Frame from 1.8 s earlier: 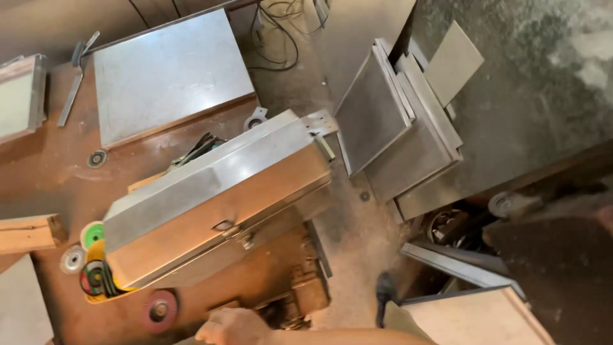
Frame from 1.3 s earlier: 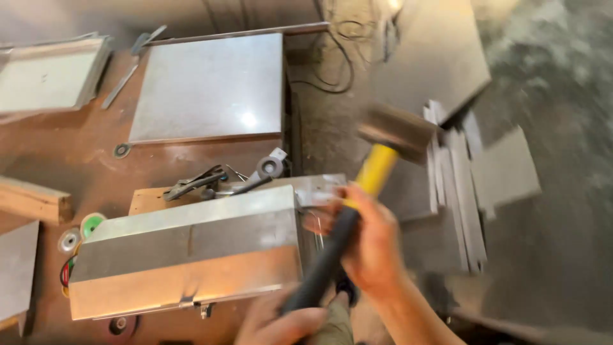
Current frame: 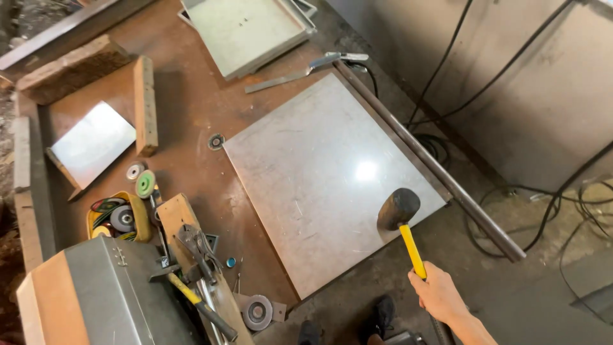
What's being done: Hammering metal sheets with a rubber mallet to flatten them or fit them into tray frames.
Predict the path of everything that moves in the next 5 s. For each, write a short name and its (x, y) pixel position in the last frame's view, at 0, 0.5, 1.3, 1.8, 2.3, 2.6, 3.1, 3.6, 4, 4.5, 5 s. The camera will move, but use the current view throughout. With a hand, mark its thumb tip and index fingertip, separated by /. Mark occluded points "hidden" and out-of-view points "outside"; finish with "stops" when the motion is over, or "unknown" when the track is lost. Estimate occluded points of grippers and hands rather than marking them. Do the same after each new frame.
rubber mallet with yellow and black handle: (410, 244) (413, 250) (423, 249) (443, 241) (394, 207) (393, 194) (384, 182) (365, 149) (346, 138) (323, 131) (282, 140)
right hand: (409, 275)/(414, 280) (421, 277)/(426, 279) (442, 266)/(458, 268) (456, 253)/(473, 257) (408, 214)/(425, 215) (401, 203)/(418, 207) (393, 188)/(409, 190) (372, 156)/(388, 161) (355, 147)/(370, 151) (334, 136)/(347, 142) (290, 145)/(307, 151)

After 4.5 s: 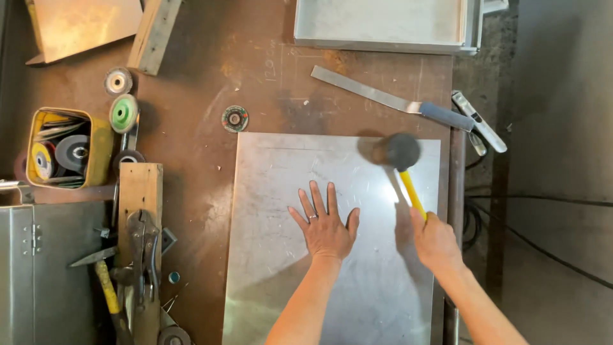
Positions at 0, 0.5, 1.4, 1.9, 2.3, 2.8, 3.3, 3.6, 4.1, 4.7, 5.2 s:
rubber mallet with yellow and black handle: (411, 190) (351, 172) (307, 160) (289, 177) (283, 192) (277, 190) (284, 220) (281, 212) (279, 268) (272, 309) (263, 326)
left hand: (357, 216)/(330, 189) (356, 218)/(329, 189) (317, 223)/(286, 201) (318, 225)/(285, 200) (318, 224)/(285, 200) (312, 258)/(279, 236) (312, 258)/(279, 237) (305, 287)/(271, 265) (303, 306)/(271, 286) (300, 298)/(272, 278) (303, 298)/(271, 279)
right hand: (418, 215)/(426, 228) (356, 193)/(370, 210) (312, 172)/(330, 186) (295, 190)/(313, 198) (292, 201)/(311, 206) (286, 205)/(308, 212) (295, 227)/(315, 232) (288, 224)/(310, 228) (292, 283)/(313, 284) (279, 324)/(298, 314) (276, 337)/(293, 317)

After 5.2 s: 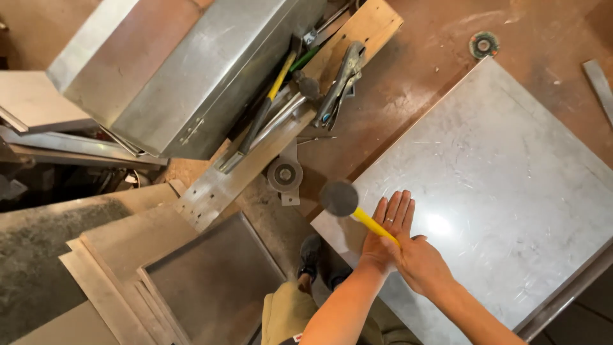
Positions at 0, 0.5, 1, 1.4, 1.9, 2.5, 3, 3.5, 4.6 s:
rubber mallet with yellow and black handle: (372, 225) (490, 324) (429, 341) outside outside outside outside hidden (544, 306)
left hand: (423, 234)/(412, 198) (308, 187)/(279, 182) (420, 221)/(425, 190) (465, 255)/(481, 226) (474, 255)/(485, 218) (473, 251)/(483, 215) (496, 248)/(500, 206) (515, 237)/(516, 195) (512, 231)/(513, 188)
right hand: (388, 241)/(398, 241) (486, 332)/outside outside outside outside outside outside unknown

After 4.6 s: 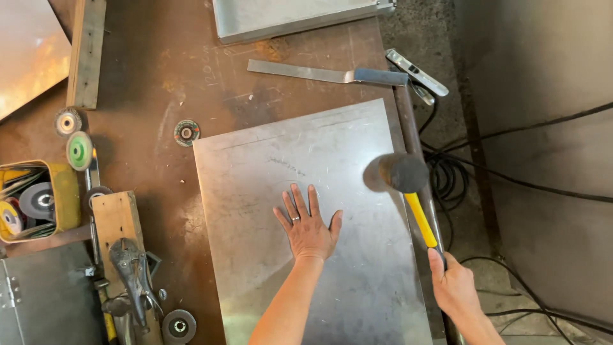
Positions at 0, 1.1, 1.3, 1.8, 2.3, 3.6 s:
rubber mallet with yellow and black handle: (420, 219) (371, 295) (374, 300) outside outside outside
large shallow steel tray: (308, 235) (308, 235) (308, 235) (308, 235) (308, 235) (295, 295)
left hand: (339, 213)/(307, 187) (331, 211)/(306, 185) (328, 210)/(303, 184) (371, 334)/(372, 281) (342, 342)/(337, 304) outside
right hand: (433, 251)/(438, 262) (379, 341)/(386, 344) (381, 344)/outside outside outside outside

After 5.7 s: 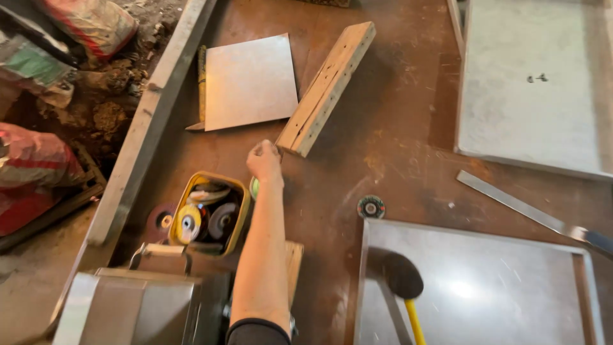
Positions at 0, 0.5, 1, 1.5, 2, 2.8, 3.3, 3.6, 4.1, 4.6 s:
small metal sheet with handwritten measurements: (249, 82) (235, 73) (293, 184) outside outside outside outside outside outside outside
left hand: (269, 142)/(270, 146) (221, 95)/(223, 92) (235, 206)/(235, 196) outside outside outside outside outside outside outside

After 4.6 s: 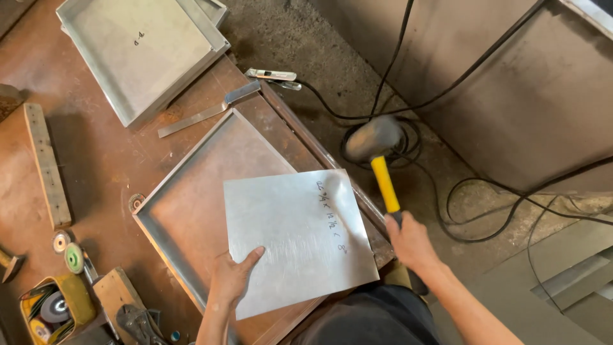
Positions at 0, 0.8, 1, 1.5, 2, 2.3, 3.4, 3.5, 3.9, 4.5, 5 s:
rubber mallet with yellow and black handle: (386, 186) (407, 202) (409, 205) (413, 217) (420, 222) (423, 232) (370, 242) (381, 224) (337, 234) (333, 125) (282, 120)
small metal sheet with handwritten measurements: (299, 240) (271, 241) (224, 248) (198, 268) (271, 255) (273, 250) (280, 246) (280, 246) (280, 246) (256, 210) (257, 210)
left hand: (262, 249)/(257, 249) (232, 263)/(229, 260) (172, 269)/(175, 269) (185, 239)/(186, 211) (279, 196)/(279, 182) (288, 246)/(262, 229) (304, 228)/(278, 213) (305, 227)/(279, 212) (304, 223)/(277, 208) (274, 190)/(251, 176) (275, 190)/(251, 176)
right hand: (388, 218)/(397, 224) (408, 229)/(414, 246) (412, 232)/(420, 249) (414, 245)/(418, 259) (419, 250)/(423, 267) (421, 263)/(425, 280) (379, 274)/(391, 263) (384, 262)/(395, 262) (354, 269)/(366, 263) (329, 155)/(337, 167) (285, 145)/(300, 148)

